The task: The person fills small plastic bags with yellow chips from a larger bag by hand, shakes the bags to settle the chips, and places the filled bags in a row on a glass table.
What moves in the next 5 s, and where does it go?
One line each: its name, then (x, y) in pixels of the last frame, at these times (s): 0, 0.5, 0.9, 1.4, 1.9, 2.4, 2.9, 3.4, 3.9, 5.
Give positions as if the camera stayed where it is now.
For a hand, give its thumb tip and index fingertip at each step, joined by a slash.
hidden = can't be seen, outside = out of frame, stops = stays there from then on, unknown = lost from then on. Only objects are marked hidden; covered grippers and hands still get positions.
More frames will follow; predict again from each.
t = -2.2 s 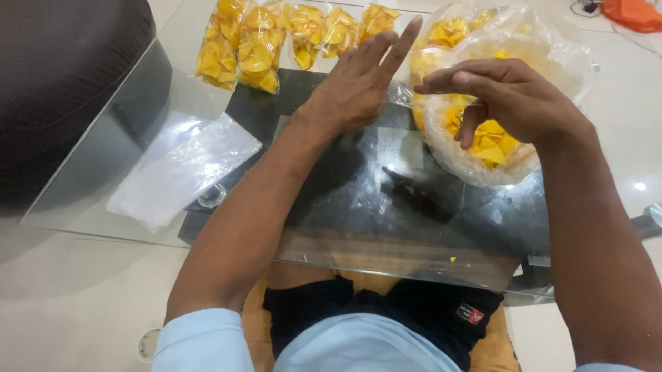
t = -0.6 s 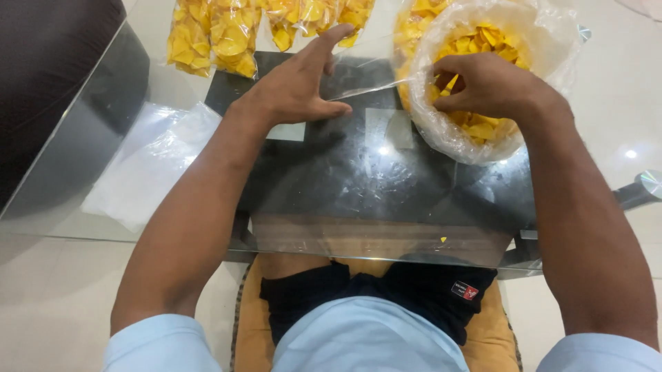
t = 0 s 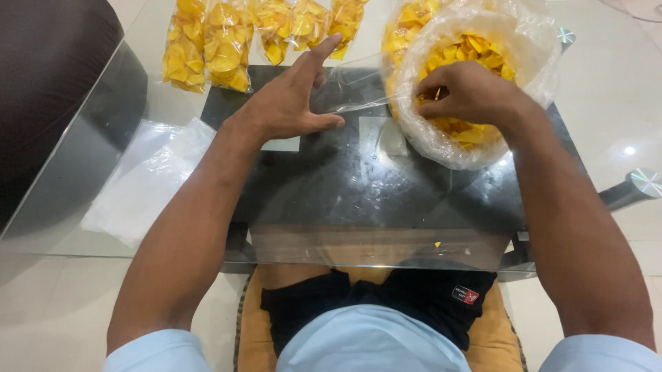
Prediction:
small clear plastic bag: (354, 89) (359, 88) (361, 91) (373, 95) (366, 97) (364, 94) (365, 95) (369, 97) (374, 99) (374, 103)
yellow chip: hidden hidden (432, 47) (409, 67) (345, 114) (337, 112) (338, 114) (340, 118) (343, 119) hidden
yellow chip: hidden hidden hidden hidden hidden hidden hidden (452, 62) (432, 68) (436, 81)
left hand: (341, 126)/(339, 40) (348, 123)/(346, 38) (360, 122)/(350, 39) (368, 127)/(358, 42) (369, 124)/(355, 42) (368, 123)/(354, 41) (368, 126)/(356, 45) (371, 131)/(358, 52) (372, 129)/(359, 51) (372, 129)/(364, 44)
right hand: (421, 112)/(417, 91) (458, 80)/(458, 70) (440, 60)/(438, 50) (411, 82)/(411, 76) (423, 76)/(420, 62) (450, 120)/(433, 95) (452, 95)/(441, 79) (455, 70)/(454, 53) (440, 79)/(431, 69) (448, 90)/(438, 83)

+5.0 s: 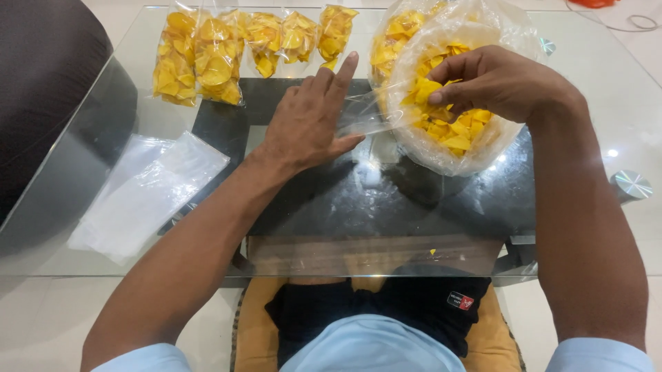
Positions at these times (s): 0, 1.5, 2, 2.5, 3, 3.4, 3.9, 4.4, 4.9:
small clear plastic bag: (364, 114) (375, 113) (378, 107) (367, 107) (331, 89) (331, 89) (334, 93) (338, 90) (345, 91)
yellow chip: (423, 92) (409, 91) (354, 132) (352, 130) (331, 120) (331, 124) (333, 115) (338, 117) (339, 114)
small yellow chip: hidden hidden hidden (406, 69) (431, 40) (436, 307) hidden hidden hidden
left hand: (363, 139)/(353, 58) (373, 144)/(355, 70) (373, 142)/(350, 73) (373, 139)/(348, 73) (348, 97)/(337, 75) (347, 102)/(336, 64) (344, 127)/(328, 54) (341, 135)/(349, 71) (335, 135)/(350, 87)
right hand: (435, 100)/(425, 93) (419, 87)/(411, 76) (422, 71)/(408, 54) (405, 71)/(398, 48) (437, 40)/(435, 27) (432, 210)/(428, 209) (446, 216)/(431, 216) (377, 90)/(346, 95) (368, 79)/(358, 79)

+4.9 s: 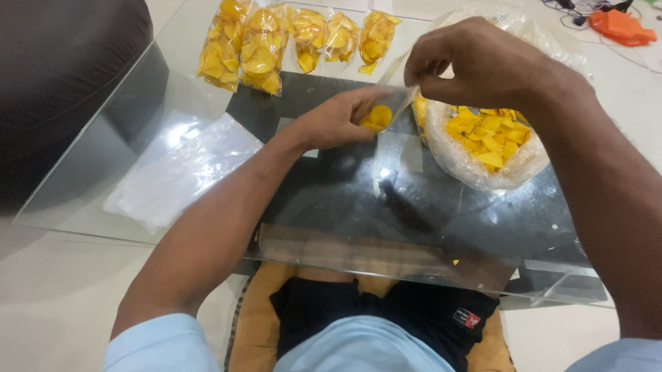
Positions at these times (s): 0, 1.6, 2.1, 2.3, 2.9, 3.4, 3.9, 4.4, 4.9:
small clear plastic bag: (391, 95) (391, 93) (392, 92) (392, 91) (382, 80) (383, 88) stops
pinch of yellow chips: hidden hidden (412, 54) (375, 127) (375, 108) (376, 113) stops
left hand: (373, 137)/(394, 92) (382, 138)/(374, 127) (383, 139)/(363, 130) (383, 141)/(361, 127) (386, 134)/(376, 128) (383, 143)/(363, 134) (383, 145)/(370, 137) stops

